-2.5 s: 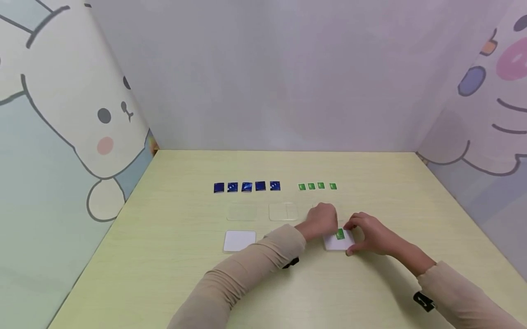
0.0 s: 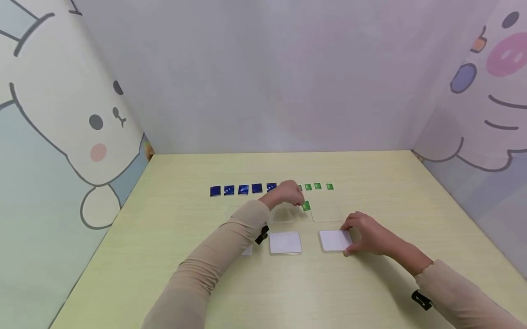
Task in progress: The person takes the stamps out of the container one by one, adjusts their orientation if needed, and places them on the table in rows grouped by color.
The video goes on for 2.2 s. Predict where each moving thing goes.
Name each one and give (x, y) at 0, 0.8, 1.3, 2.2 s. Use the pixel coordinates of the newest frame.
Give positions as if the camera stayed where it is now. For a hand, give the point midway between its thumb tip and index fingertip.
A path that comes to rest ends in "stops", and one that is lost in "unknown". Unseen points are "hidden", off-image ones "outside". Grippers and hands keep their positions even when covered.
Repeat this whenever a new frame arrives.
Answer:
small green square stamp: (306, 206) (295, 195) (291, 192) (291, 189)
left hand: (303, 207) (291, 195) (286, 188) (285, 183)

